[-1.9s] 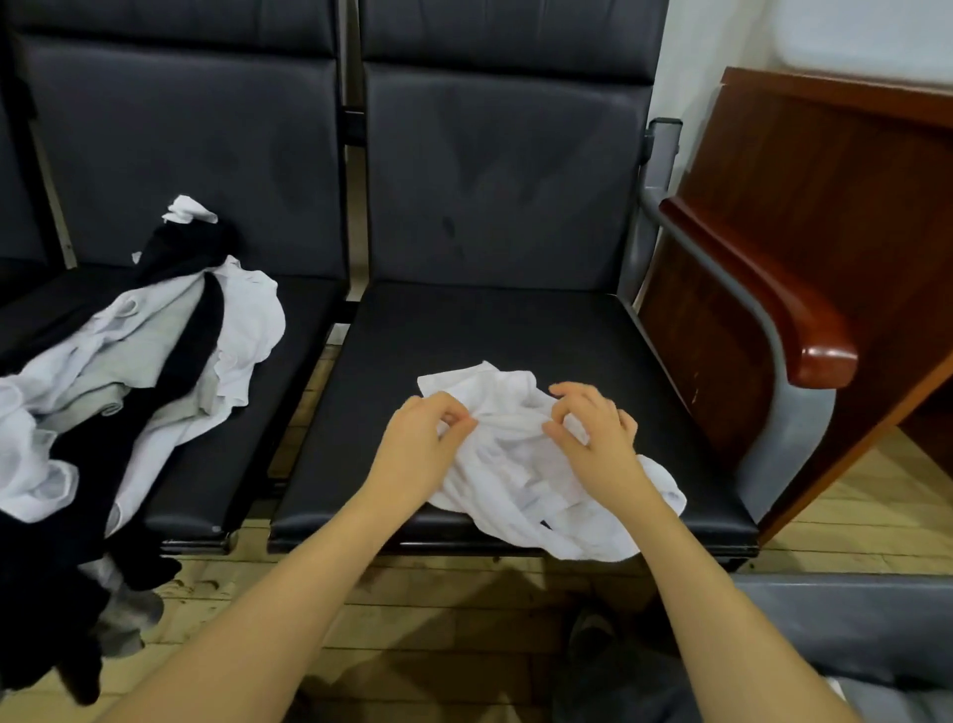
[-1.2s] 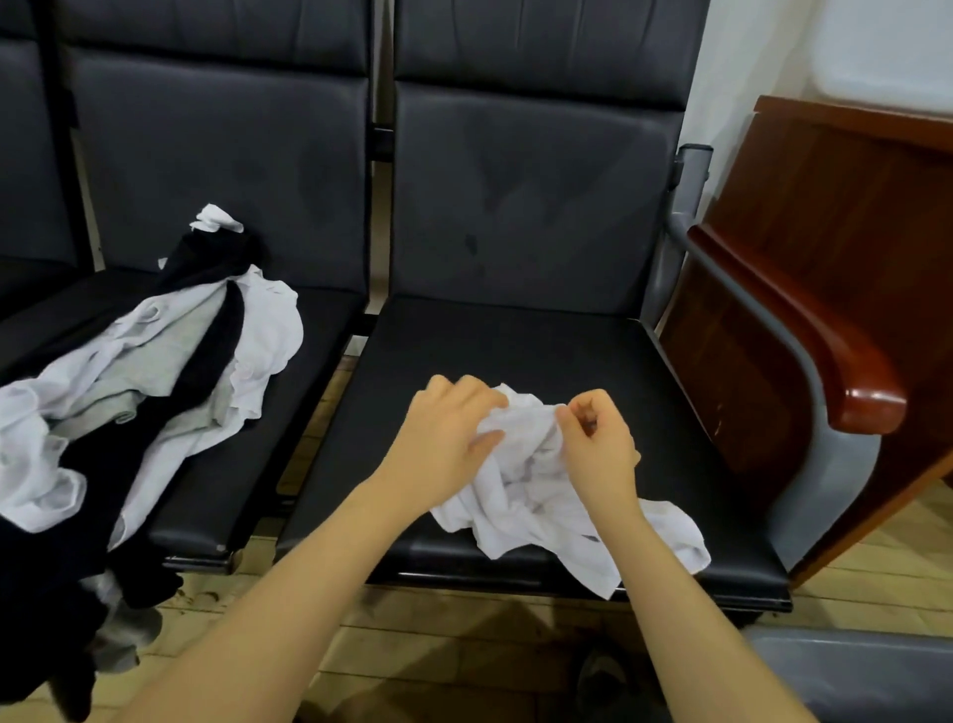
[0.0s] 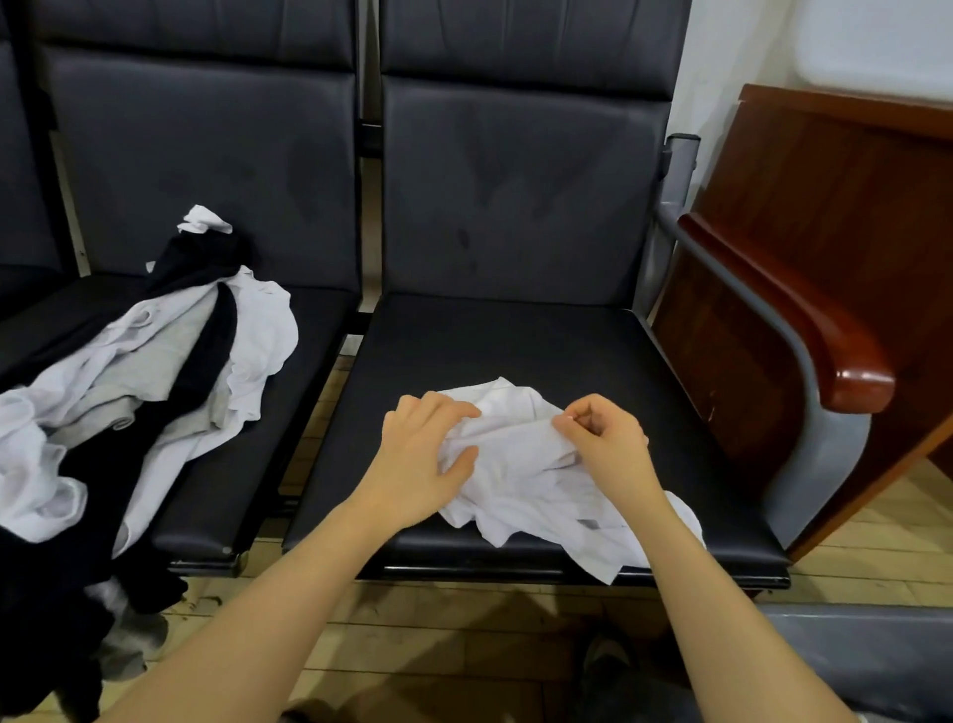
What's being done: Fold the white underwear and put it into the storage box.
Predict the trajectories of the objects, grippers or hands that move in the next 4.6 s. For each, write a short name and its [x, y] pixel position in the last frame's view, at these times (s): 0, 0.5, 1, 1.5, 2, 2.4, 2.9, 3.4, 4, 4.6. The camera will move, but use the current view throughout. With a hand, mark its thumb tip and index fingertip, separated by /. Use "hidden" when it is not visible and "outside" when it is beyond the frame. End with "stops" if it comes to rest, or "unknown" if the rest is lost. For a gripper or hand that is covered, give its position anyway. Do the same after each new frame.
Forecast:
white tank top: [533, 477] [564, 482] [553, 484] [535, 475] [510, 475] [507, 470] [547, 456] [518, 405] [545, 444] [556, 472]
left hand: [477, 445]/[482, 420] [561, 445]/[560, 453] [546, 426]/[547, 441] [461, 444]/[461, 447] [362, 478]/[363, 484] [364, 481]/[357, 482] [370, 330]/[378, 332] outside outside [276, 33]/[292, 85]
right hand: [555, 417]/[559, 424] [592, 447]/[598, 447] [569, 460]/[558, 442] [586, 446]/[559, 434] [557, 466]/[549, 461] [562, 468]/[547, 474] [653, 347]/[637, 354] outside outside outside

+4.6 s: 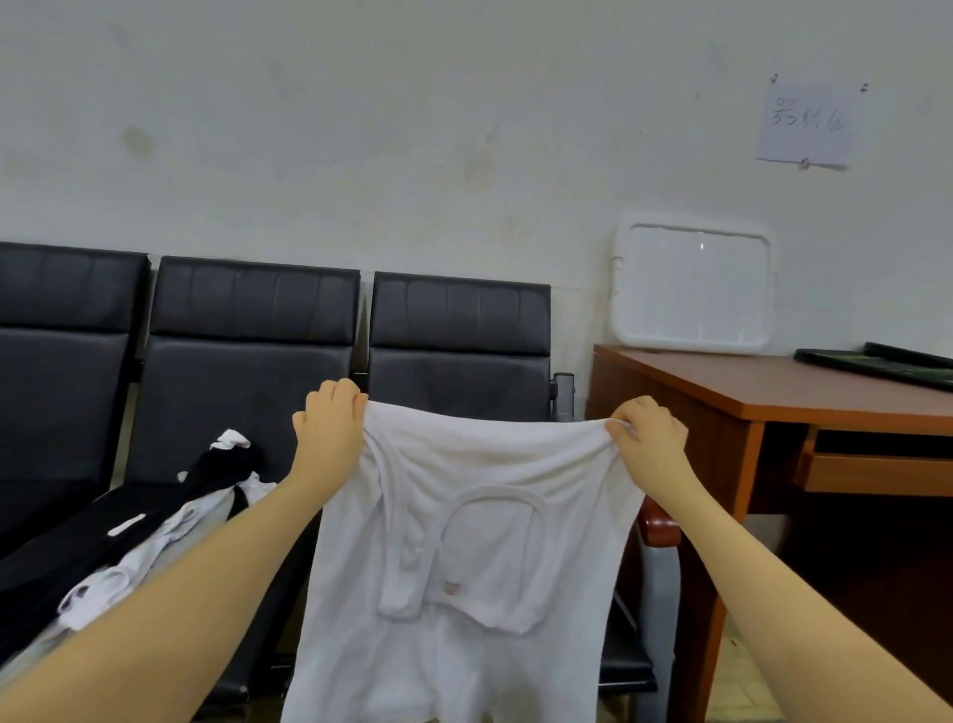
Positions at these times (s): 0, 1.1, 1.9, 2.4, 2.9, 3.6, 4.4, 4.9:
white tank top: [462, 566] [467, 644] [465, 571] [463, 575] [457, 595] [470, 611] [454, 627] [454, 622]
left hand: [351, 393]/[352, 405] [368, 510]/[372, 511] [406, 452]/[408, 455] [390, 489]/[384, 502] [375, 596]/[355, 633] [466, 665]/[452, 599] [359, 568]/[345, 571] [378, 565]/[369, 551]
right hand: [615, 417]/[609, 424] [578, 504]/[573, 500] [526, 454]/[523, 454] [535, 503]/[533, 506] [544, 591]/[539, 595] [510, 615]/[514, 585] [444, 577]/[446, 562] [451, 587]/[452, 566]

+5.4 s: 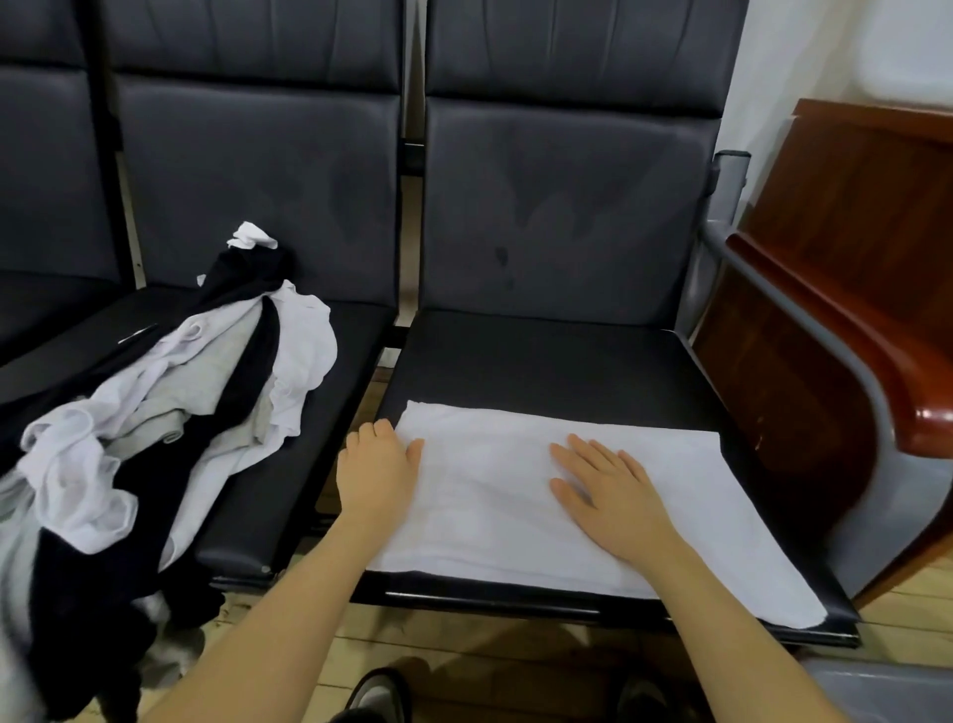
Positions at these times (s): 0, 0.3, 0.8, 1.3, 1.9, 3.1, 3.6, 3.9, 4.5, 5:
white tank top: [554, 504] [536, 507] [569, 521] [618, 528] [592, 529] [586, 491] [578, 486] [583, 537] [577, 538] [735, 501]
left hand: [414, 436]/[385, 435] [410, 404]/[395, 402] [569, 396]/[568, 353] [688, 431]/[690, 399] [574, 462]/[584, 435] [584, 540]/[573, 484] [580, 541]/[588, 489] [560, 487]/[555, 449] [539, 470]/[545, 437] [674, 427]/[714, 383]
right hand: [556, 476]/[552, 437] [523, 478]/[521, 442] [623, 479]/[618, 452] [691, 472]/[671, 473] [607, 467]/[592, 443] [678, 511]/[735, 467] [629, 528]/[636, 484] [647, 517]/[629, 525] [634, 497]/[616, 467] [871, 460]/[835, 410]

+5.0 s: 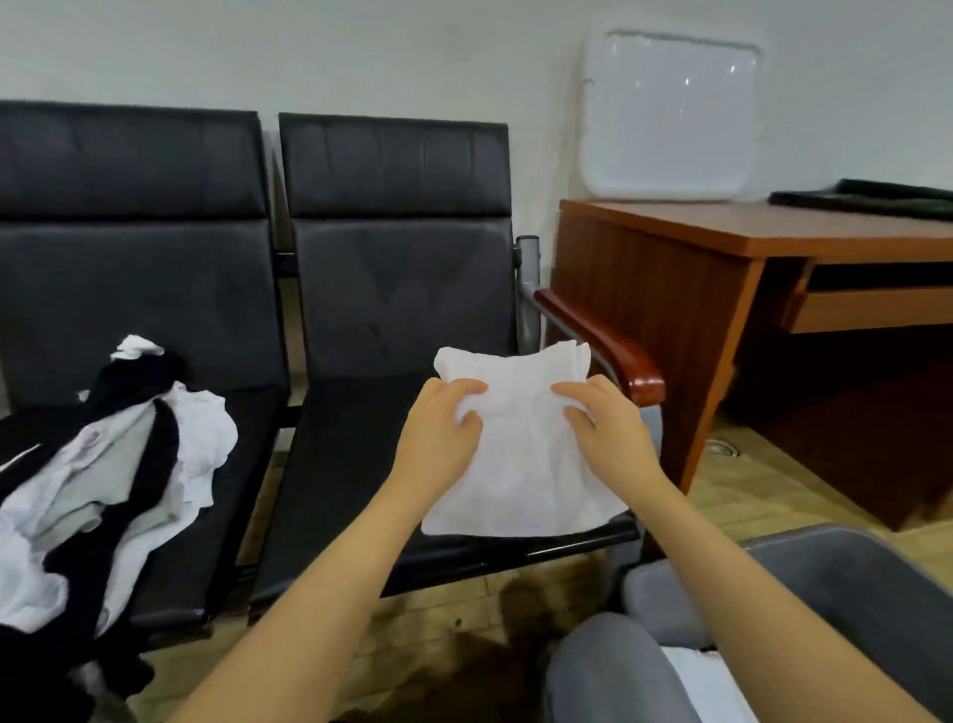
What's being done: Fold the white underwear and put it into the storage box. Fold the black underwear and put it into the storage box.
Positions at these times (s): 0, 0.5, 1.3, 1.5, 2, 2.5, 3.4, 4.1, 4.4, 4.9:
white tank top: [517, 444] [779, 560] [843, 691] [821, 690] [807, 696] [807, 696] hidden hidden hidden hidden
black undershirt: [89, 405] [89, 405] [89, 405] [89, 405] [89, 405] [89, 405] [89, 405] [89, 405] [89, 405] [51, 503]
light gray garment: [97, 484] [97, 484] [97, 484] [97, 484] [97, 484] [97, 484] [97, 484] [111, 471] [152, 452] [167, 486]
left hand: [469, 407]/[487, 378] [741, 502]/[747, 476] [808, 677]/[803, 659] [807, 706]/[797, 690] [798, 596]/[794, 573] [636, 473]/[639, 442] [12, 549]/[18, 557] [47, 507]/[39, 500] [77, 489]/[89, 491] outside
right hand: [572, 402]/[555, 382] [828, 508]/[802, 481] [856, 654]/[840, 639] [869, 678]/[835, 644] [848, 600]/[836, 576] [684, 470]/[673, 450] [77, 485]/[76, 480] [134, 457]/[124, 465] [186, 433]/[182, 443] [46, 452]/[38, 454]

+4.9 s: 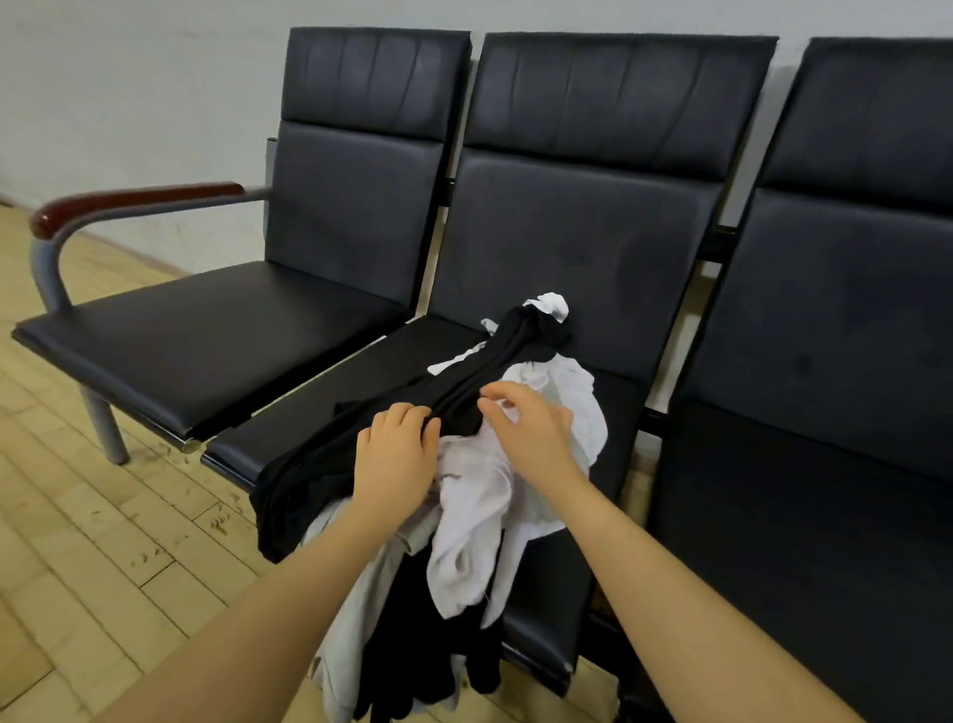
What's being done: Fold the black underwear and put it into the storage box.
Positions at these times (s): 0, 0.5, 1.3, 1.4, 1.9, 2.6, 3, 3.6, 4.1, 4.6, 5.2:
black undershirt: [424, 400] [426, 398] outside hidden outside outside [948, 716] outside outside outside outside
left hand: [432, 418]/[426, 405] [421, 394]/[423, 394] outside unknown
right hand: [484, 395]/[475, 391] [465, 402]/[467, 369] outside outside outside outside outside [906, 626]/[915, 573] [905, 599]/[947, 547] outside outside

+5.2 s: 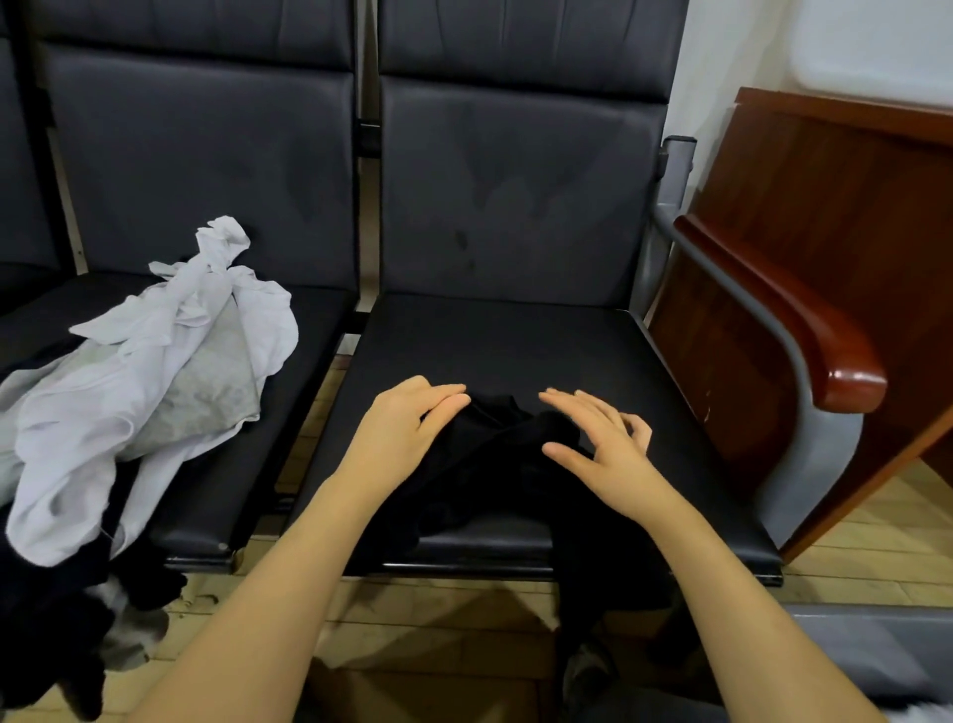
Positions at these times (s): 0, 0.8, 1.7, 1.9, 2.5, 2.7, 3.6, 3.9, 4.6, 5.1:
black undershirt: [514, 474] [508, 486] [460, 376] [438, 442] [556, 508] [537, 528] [547, 566] [543, 565] [473, 509] [486, 542]
left hand: [460, 395]/[465, 378] [430, 465]/[423, 456] [406, 146]/[389, 161] [431, 134]/[415, 143] [468, 352]/[452, 357] [498, 374]/[487, 370] [537, 530]/[514, 508] [522, 524]/[511, 517] [440, 384]/[433, 390] [487, 519]/[478, 490]
right hand: [542, 442]/[536, 393] [567, 463]/[558, 442] [700, 218]/[649, 189] [676, 217]/[639, 206] [635, 359]/[629, 359] [550, 396]/[545, 374] [577, 435]/[588, 439] [581, 436]/[592, 437] [505, 424]/[505, 407] [502, 441]/[509, 418]

